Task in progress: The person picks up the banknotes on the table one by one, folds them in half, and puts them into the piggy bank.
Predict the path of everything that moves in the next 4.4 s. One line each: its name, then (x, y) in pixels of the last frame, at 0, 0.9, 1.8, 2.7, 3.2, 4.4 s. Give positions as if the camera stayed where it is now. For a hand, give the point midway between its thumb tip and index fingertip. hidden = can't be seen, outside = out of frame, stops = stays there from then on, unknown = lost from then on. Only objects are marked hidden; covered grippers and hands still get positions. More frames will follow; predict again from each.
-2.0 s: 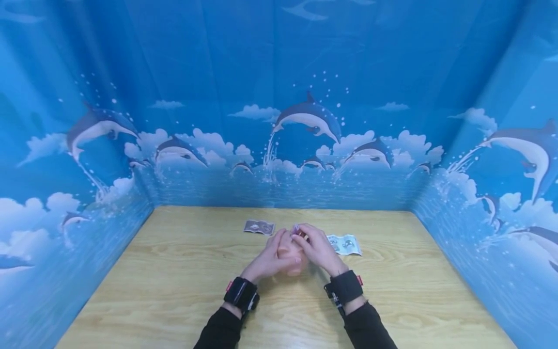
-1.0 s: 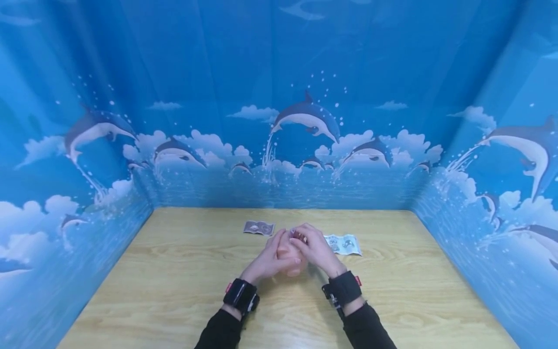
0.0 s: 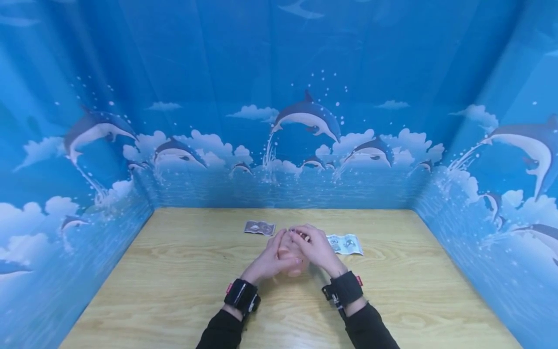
right hand: (288, 233) (289, 235) (289, 238) (290, 239) (291, 241) (306, 238)

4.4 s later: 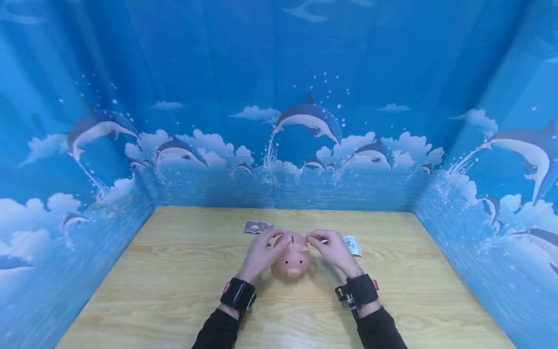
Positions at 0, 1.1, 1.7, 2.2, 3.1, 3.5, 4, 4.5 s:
light blue-green banknote: (350, 244) (350, 244) (339, 245) (340, 244) (337, 244) (336, 245) stops
left hand: (285, 234) (307, 249) (335, 267) (341, 274) stops
right hand: (305, 238) (335, 237) (347, 244) (348, 244) (343, 246) (341, 248) (343, 252) (349, 255)

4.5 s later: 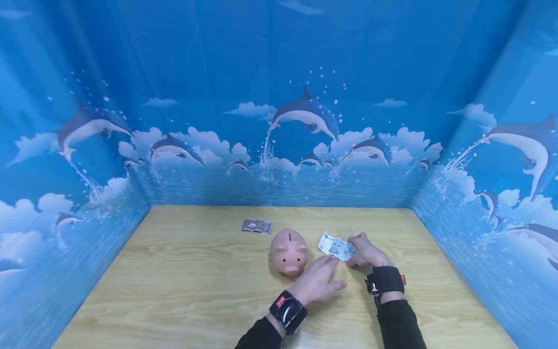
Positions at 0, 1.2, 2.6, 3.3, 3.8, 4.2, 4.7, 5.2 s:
left hand: (341, 270) (335, 262) (334, 252) (335, 243) (336, 247) (334, 248) (329, 243) (326, 243)
right hand: (347, 252) (350, 244) (349, 241) (342, 231) (336, 230) (332, 230) (330, 236) (326, 238)

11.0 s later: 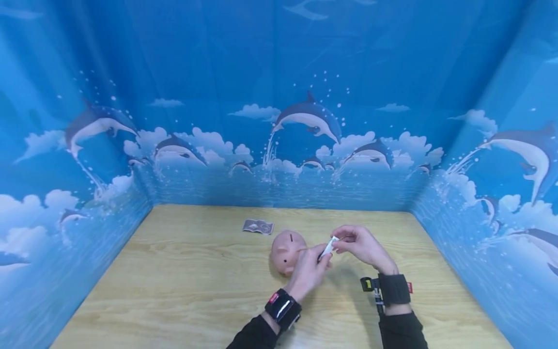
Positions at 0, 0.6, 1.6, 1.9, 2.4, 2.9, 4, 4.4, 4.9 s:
light blue-green banknote: (329, 247) (328, 245) (329, 237) (326, 234) (324, 234) (327, 232) (324, 234) stops
left hand: (331, 254) (327, 252) (323, 248) (321, 246) (319, 247) (318, 245) (303, 251) (293, 248) (284, 242)
right hand: (330, 242) (330, 242) (327, 234) (322, 235) (316, 239) (319, 237) (316, 237) stops

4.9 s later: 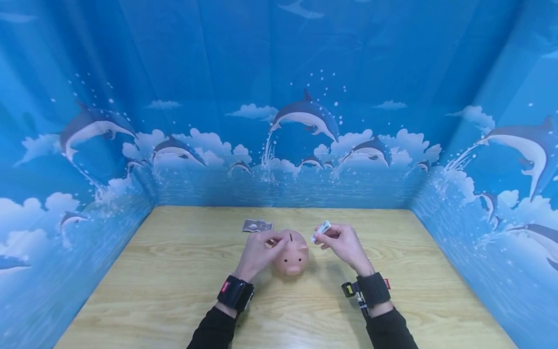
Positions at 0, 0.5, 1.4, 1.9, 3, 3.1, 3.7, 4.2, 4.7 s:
light blue-green banknote: (321, 231) (320, 231) (310, 230) (301, 229) (299, 229) (298, 229) (296, 230) (293, 232) (292, 236)
right hand: (314, 234) (313, 233) (302, 233) (294, 233) (292, 234) (291, 235) (290, 236) (287, 238) (290, 230)

